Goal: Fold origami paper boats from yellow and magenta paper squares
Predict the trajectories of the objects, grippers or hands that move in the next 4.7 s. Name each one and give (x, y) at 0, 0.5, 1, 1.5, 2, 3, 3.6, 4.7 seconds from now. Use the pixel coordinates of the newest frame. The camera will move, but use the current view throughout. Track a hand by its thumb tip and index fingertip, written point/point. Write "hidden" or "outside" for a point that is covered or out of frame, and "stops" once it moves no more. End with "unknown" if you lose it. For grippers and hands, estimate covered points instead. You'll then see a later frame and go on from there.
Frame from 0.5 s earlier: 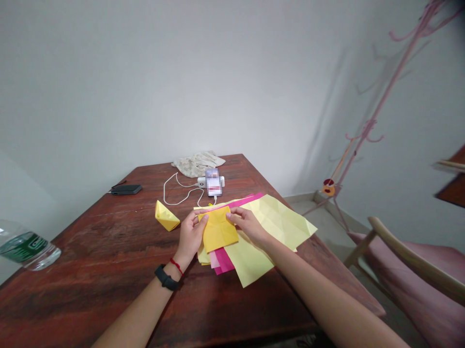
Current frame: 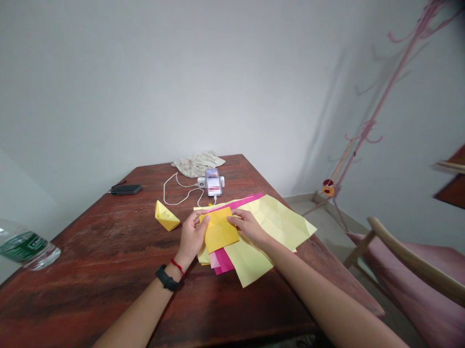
folded yellow origami paper: (220, 230) (226, 232) (227, 232) (223, 227) (222, 223) (220, 218) (220, 218) (226, 219)
left hand: (212, 217)/(210, 215) (219, 225)/(213, 223) (220, 227)/(215, 225) (216, 223)/(217, 219) (215, 221)/(214, 215) (207, 219)/(214, 216) (215, 221)/(213, 215) (217, 226)/(220, 219)
right hand: (226, 219)/(226, 221) (228, 215)/(229, 215) (228, 216)/(227, 215) (228, 215)/(227, 210) (226, 218)/(226, 205) (232, 214)/(231, 214) (230, 214)/(228, 212) (230, 216)/(232, 203)

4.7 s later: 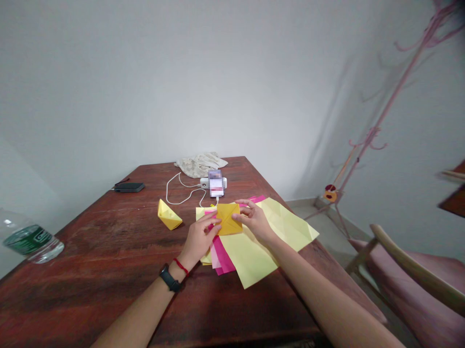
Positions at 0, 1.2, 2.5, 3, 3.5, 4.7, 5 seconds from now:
folded yellow origami paper: (229, 219) (220, 220) (221, 225) stops
right hand: (233, 217)/(235, 204) (226, 222)/(228, 221) (225, 222)/(226, 223) stops

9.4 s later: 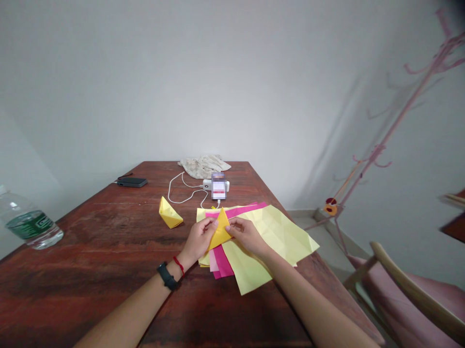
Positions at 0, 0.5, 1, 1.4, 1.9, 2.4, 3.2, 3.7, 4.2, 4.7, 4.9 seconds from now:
left hand: (220, 223)/(224, 226) (220, 223)/(223, 226) (220, 223)/(222, 227) (220, 223)/(223, 227) (220, 223)/(222, 229) (220, 223)/(222, 229) (218, 222)/(221, 230) (223, 229)/(226, 221) (224, 231)/(222, 219) stops
right hand: (225, 228)/(226, 229) (225, 228)/(225, 229) (225, 228)/(225, 229) (224, 228)/(224, 230) (224, 228)/(224, 230) (224, 229)/(224, 230) (224, 229)/(224, 230) (230, 221)/(234, 220) (227, 223)/(228, 223) (222, 235)/(222, 219) (222, 233)/(222, 217)

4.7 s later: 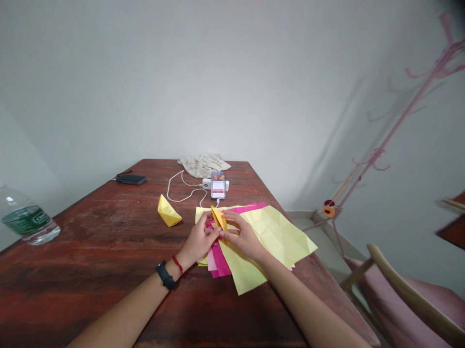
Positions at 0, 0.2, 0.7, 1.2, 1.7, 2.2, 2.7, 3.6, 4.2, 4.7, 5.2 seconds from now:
left hand: (221, 228)/(219, 215) (221, 229)/(220, 215) (216, 229)/(222, 216) (216, 229)/(222, 221) (220, 226)/(217, 218) (220, 223)/(220, 224) (209, 213)/(210, 212) (219, 221)/(211, 215) (220, 225)/(212, 221) stops
right hand: (220, 234)/(221, 218) (221, 232)/(221, 216) (231, 221)/(226, 214) (233, 221)/(226, 215) (223, 230)/(227, 215) (223, 226)/(223, 227) (234, 216)/(229, 216) (242, 210)/(240, 210) (233, 218)/(232, 215) stops

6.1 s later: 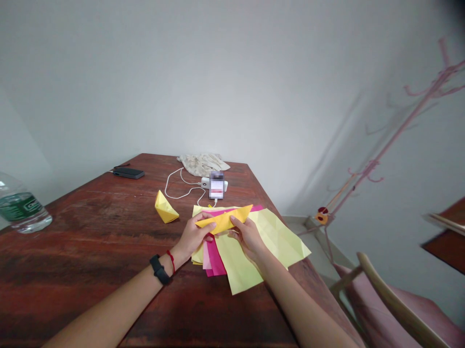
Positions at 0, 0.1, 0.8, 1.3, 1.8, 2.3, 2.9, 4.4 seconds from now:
left hand: (219, 225)/(214, 221) (219, 225)/(214, 222) (218, 225)/(214, 222) (217, 221)/(213, 219) (223, 227)/(221, 224) (221, 223)/(222, 226) (221, 223)/(221, 228) (220, 223)/(221, 231)

